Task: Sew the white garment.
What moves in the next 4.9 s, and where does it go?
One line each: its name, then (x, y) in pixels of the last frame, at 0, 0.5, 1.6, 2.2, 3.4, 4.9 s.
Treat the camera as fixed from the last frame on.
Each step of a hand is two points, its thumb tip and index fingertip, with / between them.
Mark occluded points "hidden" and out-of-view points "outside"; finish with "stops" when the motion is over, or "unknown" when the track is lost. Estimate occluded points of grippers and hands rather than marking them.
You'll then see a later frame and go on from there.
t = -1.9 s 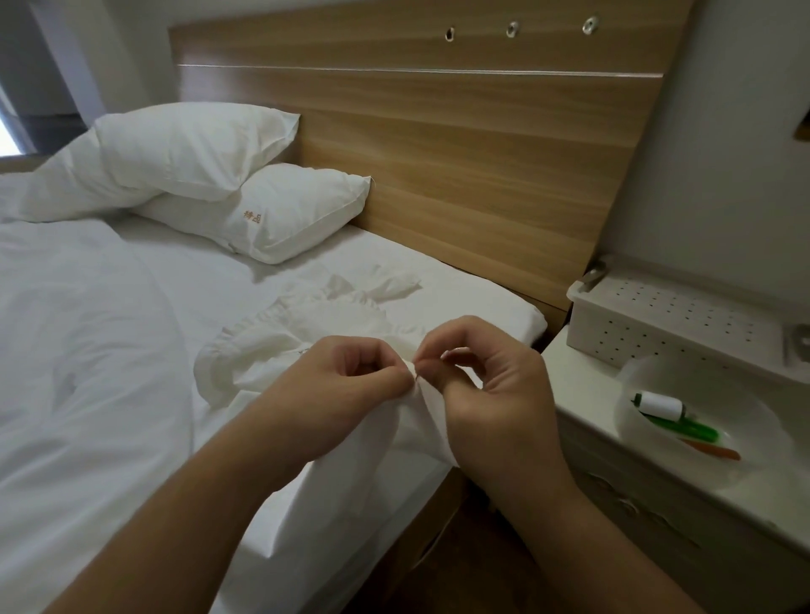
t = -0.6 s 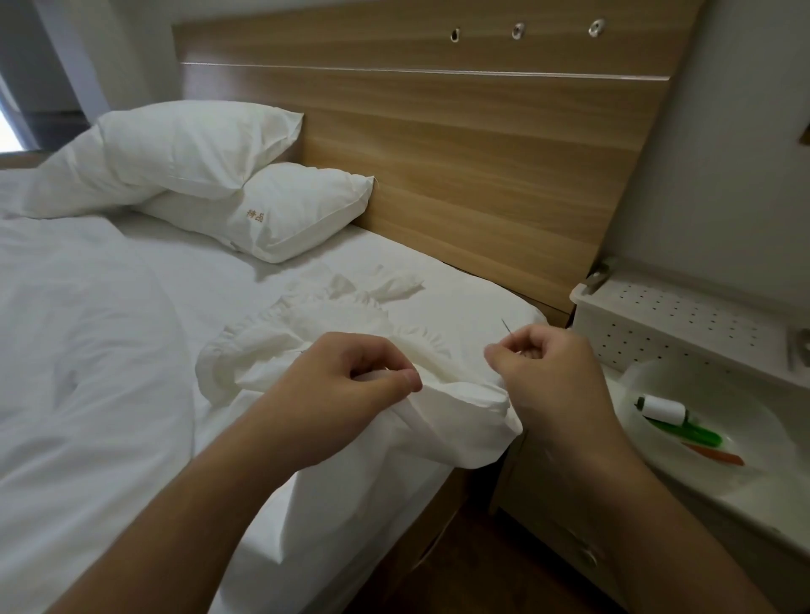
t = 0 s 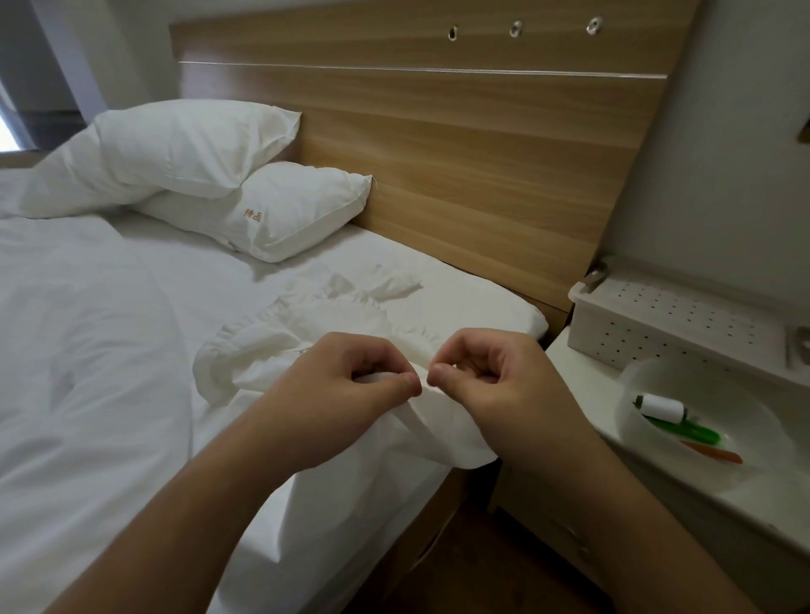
white ruffled garment: (380, 433) (378, 431) (375, 428) (378, 431) (375, 426) (368, 416)
sewing needle with white thread: (457, 367) (489, 334) (533, 320) (477, 351) (486, 358) (432, 332)
left hand: (416, 377)/(419, 392) (406, 376)/(413, 393) (402, 371)/(411, 385) (412, 371)/(416, 384) (395, 375)/(403, 362) (399, 351)/(408, 365)
right hand: (430, 365)/(431, 378) (471, 353)/(465, 324) (505, 322)/(509, 303) (443, 357)/(443, 375) (445, 358)/(444, 369) (444, 337)/(439, 361)

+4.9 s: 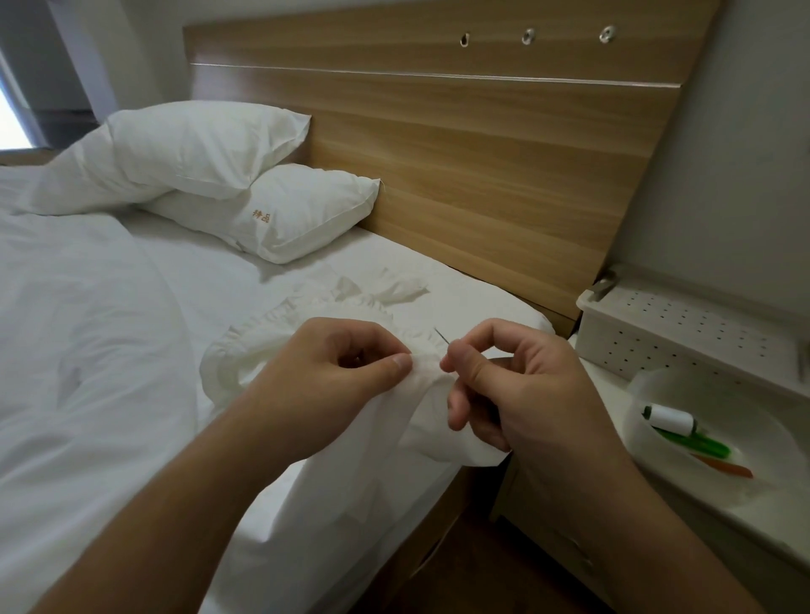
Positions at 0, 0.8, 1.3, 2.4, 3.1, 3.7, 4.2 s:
white ruffled garment: (377, 422) (378, 423) (380, 427) (377, 431) (383, 436) (387, 439) (387, 442)
sewing needle with white thread: (443, 338) (428, 368) (429, 372) (426, 375) (427, 373) (427, 376) (425, 381)
left hand: (409, 357)/(418, 370) (408, 360)/(423, 372) (410, 361)/(428, 371) (408, 362)/(425, 374) (407, 367)/(417, 382) (411, 371)/(415, 388) (412, 373)/(412, 394)
right hand: (455, 343)/(450, 368) (437, 365)/(438, 390) (442, 368)/(429, 349) (441, 368)/(424, 341) (434, 372)/(434, 391) (430, 376)/(437, 388) (429, 380)/(430, 395)

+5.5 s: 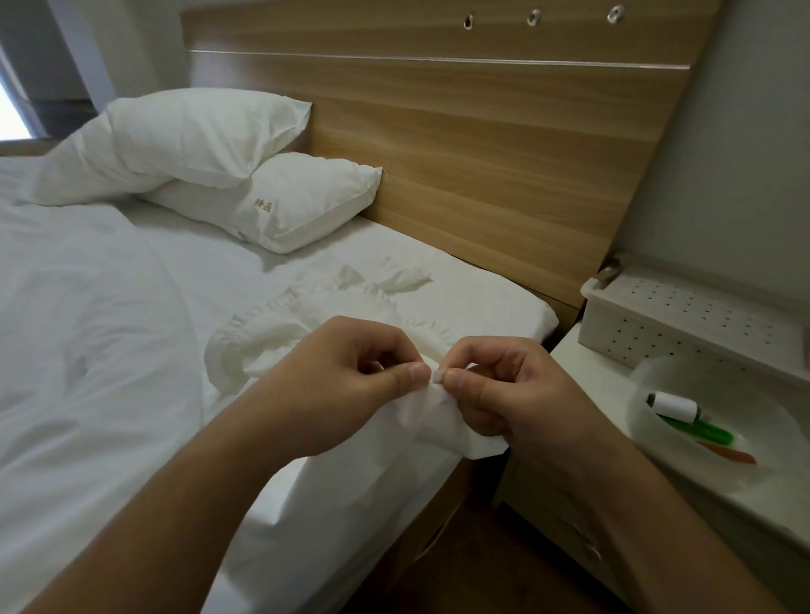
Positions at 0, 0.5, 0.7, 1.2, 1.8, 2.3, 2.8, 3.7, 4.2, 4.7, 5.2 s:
white ruffled garment: (383, 425) (384, 421) (385, 422) (383, 414) (386, 414) (379, 409) (381, 412) (389, 419) (395, 429) (390, 417) (384, 413)
sewing needle with white thread: (438, 375) (441, 361) (444, 356) (433, 350) (426, 350) (416, 339) (425, 346) (556, 289) (528, 314) (501, 338) (497, 336)
left hand: (422, 369)/(422, 386) (435, 355)/(438, 376) (433, 354)/(443, 378) (420, 342)/(432, 372) (425, 347)/(440, 375) (408, 341)/(420, 361) (416, 344)/(432, 369) (405, 363)/(409, 389) (443, 366)/(452, 384) (404, 358)/(437, 362) (392, 349)/(427, 341)
right hand: (445, 380)/(435, 393) (445, 361)/(424, 346) (449, 346)/(425, 337) (446, 362)/(445, 357) (447, 367)/(446, 369) (461, 361)/(457, 344) (443, 350)/(432, 318) (528, 286)/(521, 294) (458, 348)/(471, 363) (467, 345)/(477, 368) (458, 335)/(457, 330)

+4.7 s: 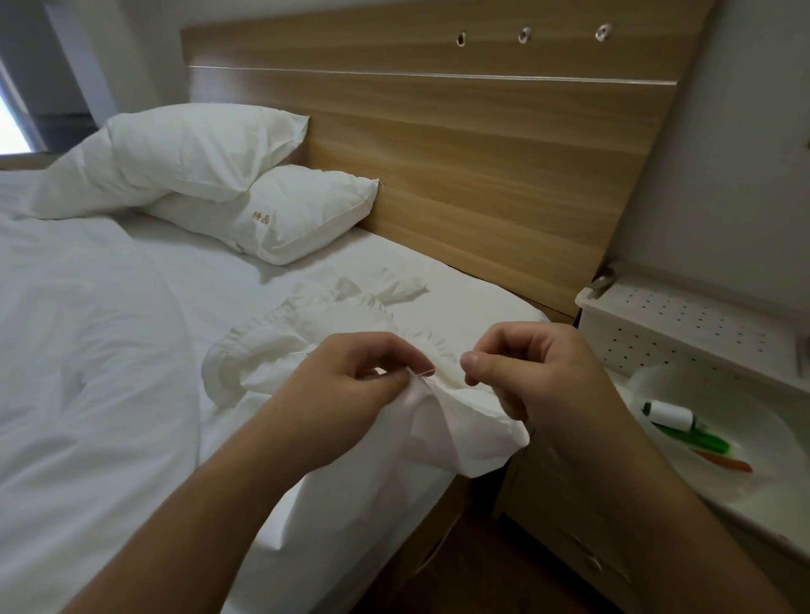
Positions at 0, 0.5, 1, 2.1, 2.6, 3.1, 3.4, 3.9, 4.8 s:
sewing needle with white thread: (495, 351) (491, 349) (489, 354) hidden hidden (642, 279) hidden hidden hidden
left hand: (400, 370)/(432, 374) (388, 362)/(422, 354) (406, 370)/(426, 353) (390, 366)/(424, 367) (386, 375)/(420, 395) (384, 381)/(419, 397) (377, 374)/(419, 381) (385, 369)/(424, 372) (389, 365)/(419, 365)
right hand: (461, 358)/(471, 381) (453, 348)/(452, 343) (446, 358)/(452, 371) (427, 417)/(432, 428) (527, 322)/(513, 334) (606, 266)/(601, 275) (580, 301)/(566, 302) (478, 338)/(477, 329) (473, 356)/(467, 371)

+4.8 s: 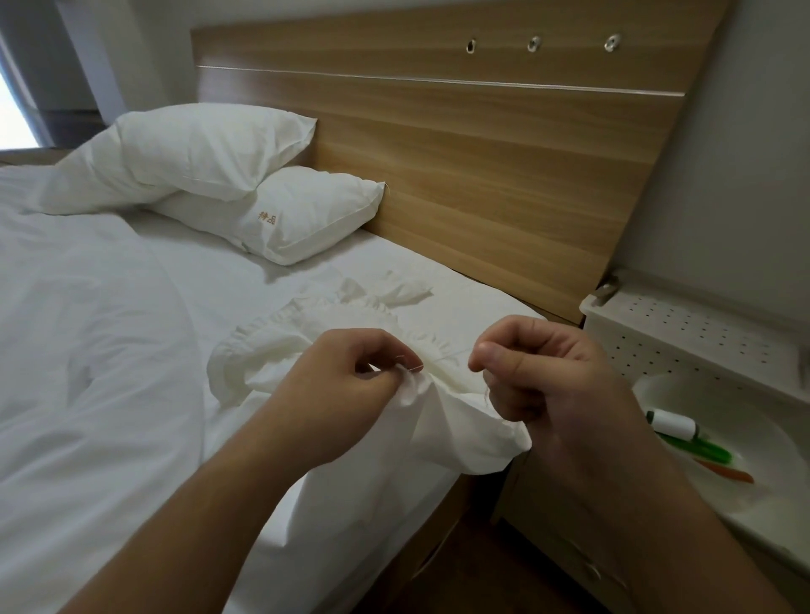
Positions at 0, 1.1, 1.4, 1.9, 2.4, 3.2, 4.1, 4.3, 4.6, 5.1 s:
white ruffled garment: (389, 428) (386, 432) (385, 430) (385, 429) (380, 426) (364, 422) (370, 418) (377, 420) stops
left hand: (395, 367)/(426, 368) (408, 380)/(433, 356) (409, 380)/(426, 366) (415, 378)/(427, 362) (408, 373)/(423, 358) (406, 366)/(412, 350) (396, 356)/(406, 345) (402, 362)/(415, 353) (405, 372)/(426, 364) (411, 374)/(422, 360)
right hand: (482, 361)/(475, 375) (436, 366)/(431, 375) (451, 359)/(453, 370) (435, 373)/(440, 379) (473, 354)/(470, 356) (387, 443)/(395, 468) (451, 378)/(447, 418) (449, 362)/(439, 342) (443, 362)/(442, 376) (408, 389)/(423, 400)

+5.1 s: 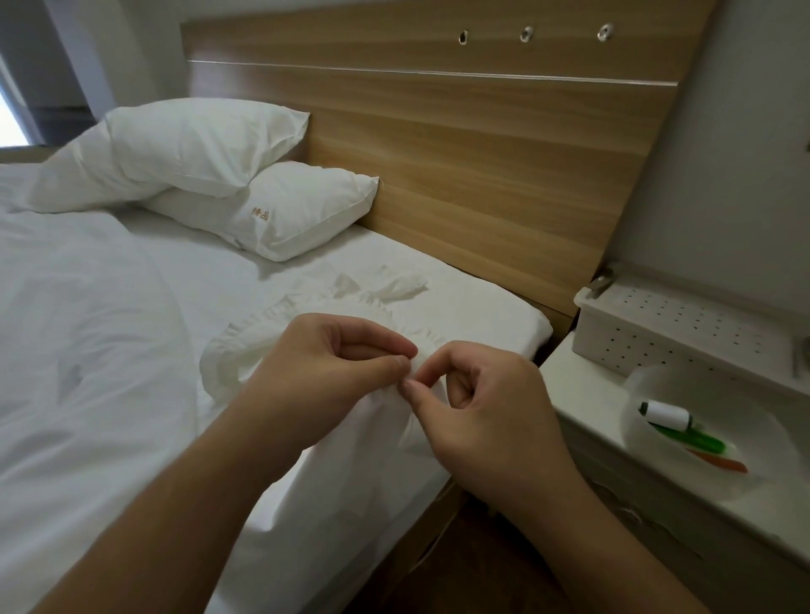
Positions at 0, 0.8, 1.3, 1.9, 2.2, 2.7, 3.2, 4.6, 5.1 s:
sewing needle with white thread: hidden hidden hidden hidden (504, 347) (490, 356) (473, 366) (482, 355) (482, 352)
left hand: (402, 368)/(413, 353) (401, 360)/(411, 346) (396, 358)/(408, 345) (400, 371)/(418, 364) (409, 375)/(413, 392) (407, 356)/(411, 372) (398, 346)/(405, 360) (411, 370)/(410, 382) (406, 370)/(405, 388)
right hand: (399, 382)/(414, 393) (410, 385)/(418, 398) (424, 395)/(422, 420) (453, 350)/(450, 363) (462, 345)/(465, 344) (405, 383)/(406, 389) (421, 370)/(426, 372) (442, 352)/(442, 360) (445, 351)/(446, 358)

